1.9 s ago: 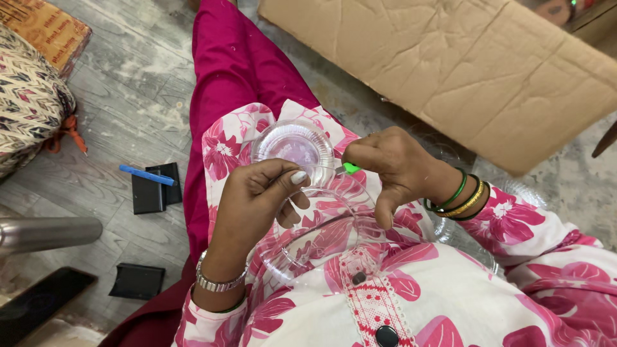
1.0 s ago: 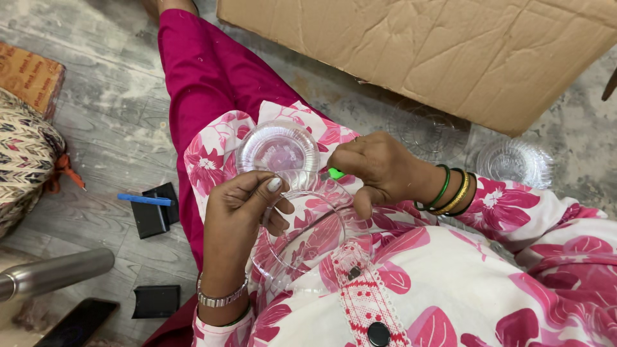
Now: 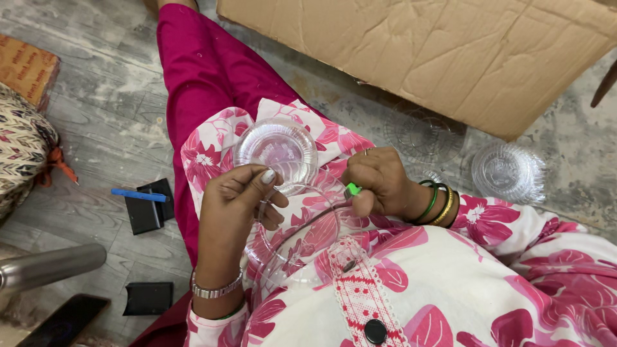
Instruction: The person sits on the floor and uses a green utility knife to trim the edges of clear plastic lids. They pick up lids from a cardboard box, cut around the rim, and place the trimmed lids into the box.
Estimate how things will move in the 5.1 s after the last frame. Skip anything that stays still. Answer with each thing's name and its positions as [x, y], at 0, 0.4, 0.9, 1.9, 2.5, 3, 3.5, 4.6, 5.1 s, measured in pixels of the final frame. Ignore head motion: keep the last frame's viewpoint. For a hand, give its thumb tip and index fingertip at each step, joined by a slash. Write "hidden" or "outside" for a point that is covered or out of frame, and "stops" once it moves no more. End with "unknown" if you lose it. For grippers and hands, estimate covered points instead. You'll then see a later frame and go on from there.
green utility knife: [353, 189] [367, 111] [401, 104] [326, 140] [334, 153] [346, 165] [343, 161] [459, 82] [455, 118]
clear fluted plastic lid: [303, 229] [298, 210] [308, 146] [304, 225] [308, 230] [311, 238] [309, 235] [384, 114] [461, 170]
left hand: [270, 173]/[281, 178] [275, 178]/[280, 162] [273, 170]/[267, 137] [264, 184]/[283, 187] [269, 190]/[288, 192] [272, 195]/[290, 197] [268, 196]/[286, 196] [251, 158]/[238, 159] [255, 174]/[233, 172]
right hand: [359, 213]/[354, 184] [348, 121]/[348, 104] [362, 112]/[354, 104] [368, 190]/[314, 148] [383, 211]/[355, 157] [387, 220]/[359, 168] [387, 216]/[346, 167] [432, 94]/[429, 83] [456, 129]/[453, 121]

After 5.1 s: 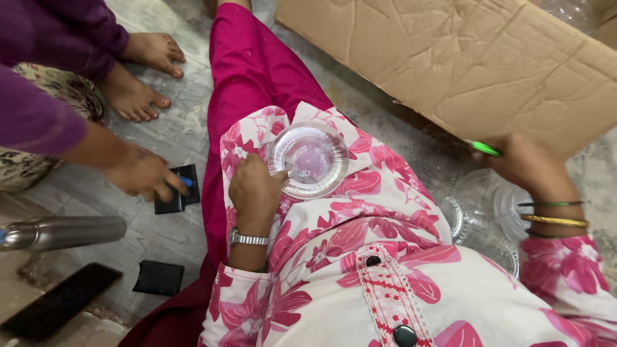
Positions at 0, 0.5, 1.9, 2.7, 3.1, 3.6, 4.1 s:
green utility knife: [485, 148] [425, 140] [503, 124] [407, 129] [429, 115] [495, 110] [464, 140]
clear fluted plastic lid: hidden hidden [471, 168] [324, 133] [333, 119] [311, 154] [298, 149]
left hand: [281, 174]/[260, 169] [272, 165]/[258, 166] [289, 172]/[262, 160] [271, 143]/[268, 139] [266, 142]/[272, 129] [278, 169]/[258, 161] [247, 147]/[246, 143]
right hand: [485, 159]/[483, 151] [420, 146]/[414, 133] [499, 129]/[502, 123] [383, 135]/[375, 119] [392, 121]/[385, 109] [482, 111]/[481, 109] [457, 150]/[453, 141]

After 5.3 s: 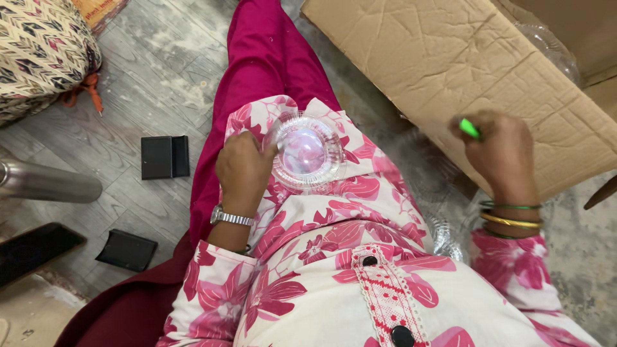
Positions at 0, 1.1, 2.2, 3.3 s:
green utility knife: [469, 128] [404, 146] [455, 165] [434, 140]
clear fluted plastic lid: [419, 154] [324, 136] [306, 140] [308, 148]
clear fluted plastic lid: hidden hidden [429, 176] [351, 110]
left hand: [277, 144]/[257, 144] [270, 124]/[269, 119] [265, 136]/[259, 132] [263, 140]/[256, 138]
right hand: [458, 134]/[456, 128] [379, 146]/[373, 128] [448, 175]/[444, 166] [404, 137]/[399, 128]

